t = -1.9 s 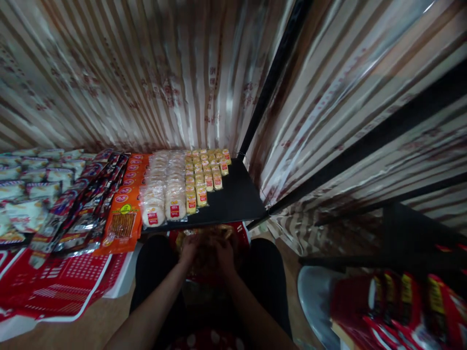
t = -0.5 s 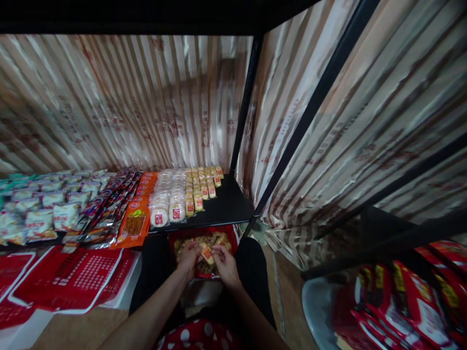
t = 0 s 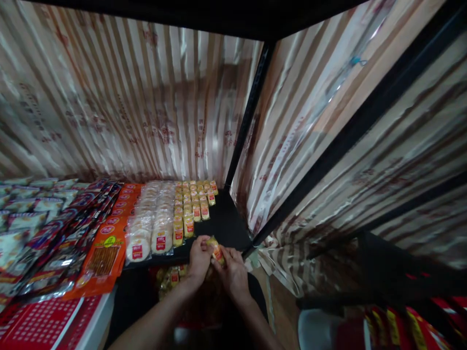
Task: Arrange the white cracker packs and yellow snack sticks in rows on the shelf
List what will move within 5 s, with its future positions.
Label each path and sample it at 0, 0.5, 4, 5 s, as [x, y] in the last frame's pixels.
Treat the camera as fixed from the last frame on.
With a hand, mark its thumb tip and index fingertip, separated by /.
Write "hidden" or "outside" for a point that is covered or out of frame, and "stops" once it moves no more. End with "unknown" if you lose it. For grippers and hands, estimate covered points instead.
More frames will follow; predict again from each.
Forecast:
yellow snack stick pack: [216, 251] [219, 208] [212, 202] [212, 202]
yellow snack stick pack: hidden hidden [203, 272] [202, 224]
left hand: [212, 246]/[210, 241] [222, 219]/[221, 211] [202, 279]/[203, 273] [204, 239]/[203, 231]
right hand: [216, 259]/[218, 247] [223, 218]/[222, 211] [206, 286]/[204, 282] [205, 235]/[205, 228]

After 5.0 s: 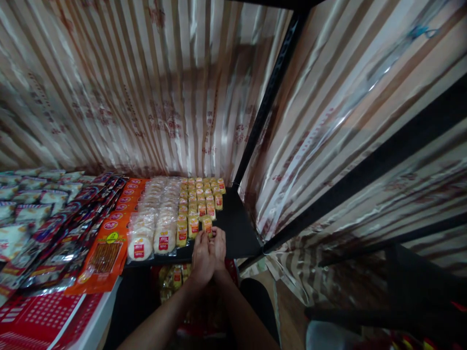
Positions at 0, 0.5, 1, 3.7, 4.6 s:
yellow snack stick pack: [207, 226] [204, 217] stops
yellow snack stick pack: hidden hidden hidden [196, 284] [218, 250]
left hand: [209, 242]/[208, 233] [209, 236]/[207, 226] [210, 234]/[208, 225] [191, 281]/[193, 287] [212, 253]/[214, 249]

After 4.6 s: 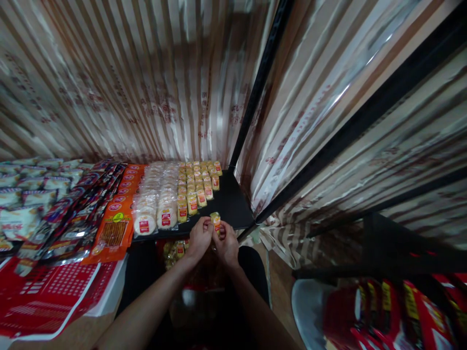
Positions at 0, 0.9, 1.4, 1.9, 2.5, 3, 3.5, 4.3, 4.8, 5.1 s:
yellow snack stick pack: [216, 222] [220, 185] stops
left hand: [210, 223]/[213, 221] [219, 194]/[221, 190] [217, 199]/[220, 191] [196, 211]/[205, 203] [148, 220]/[151, 209] [164, 247]/[172, 234] [185, 271]/[198, 260] [154, 245]/[167, 238] [132, 212]/[143, 207] [133, 183]/[140, 179]
right hand: [215, 229]/[218, 223] [221, 191]/[222, 186] [218, 191]/[220, 187] [216, 193]/[220, 189] [171, 223]/[169, 218] [182, 245]/[179, 238] [207, 264]/[206, 255] [188, 264]/[186, 266] unknown

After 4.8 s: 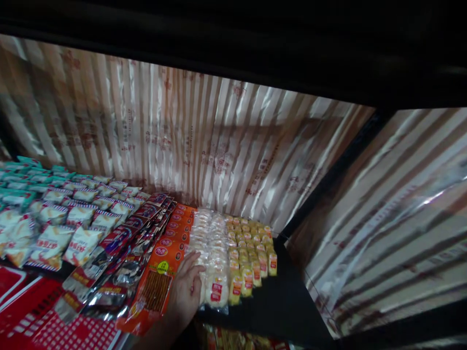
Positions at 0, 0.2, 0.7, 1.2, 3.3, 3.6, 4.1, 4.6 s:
left hand: [193, 278]/[204, 273] [192, 236]/[199, 232] [194, 204]/[196, 204] unknown

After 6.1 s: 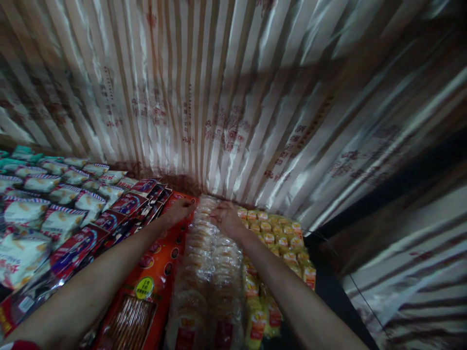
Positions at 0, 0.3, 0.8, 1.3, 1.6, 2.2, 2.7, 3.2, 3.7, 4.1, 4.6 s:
left hand: [196, 207]/[193, 211] [195, 214]/[196, 214] [197, 212]/[194, 213] [194, 220]/[192, 224] [194, 223]/[195, 225] [194, 219]/[193, 220] [194, 225]/[193, 226] [190, 228]/[192, 227] [190, 226]/[186, 230] [191, 236]/[191, 236] [191, 237]/[189, 234]
right hand: [210, 218]/[211, 221] [212, 218]/[213, 223] [213, 215]/[212, 217] [213, 216]/[213, 216] [212, 217]/[208, 215] [212, 222]/[209, 224] [213, 222]/[210, 223] [212, 230]/[210, 229] [214, 228]/[211, 228] [213, 228]/[211, 228] [211, 235]/[210, 236]

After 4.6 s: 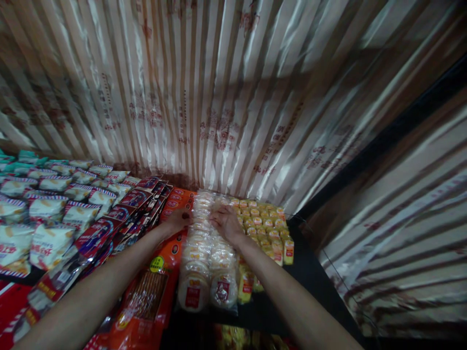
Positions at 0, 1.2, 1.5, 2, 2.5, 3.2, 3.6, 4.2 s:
left hand: [194, 222]/[192, 220] [193, 224]/[192, 226] [192, 221]/[189, 224] [190, 221]/[188, 224] [194, 234]/[188, 240] [193, 242]/[189, 243] [191, 231]/[185, 240] [193, 232]/[188, 234]
right hand: [211, 220]/[210, 221] [213, 220]/[211, 222] [213, 220]/[210, 221] [209, 222]/[208, 225] [209, 222]/[209, 225] [208, 235]/[207, 236] [207, 234]/[206, 235] [208, 230]/[206, 230]

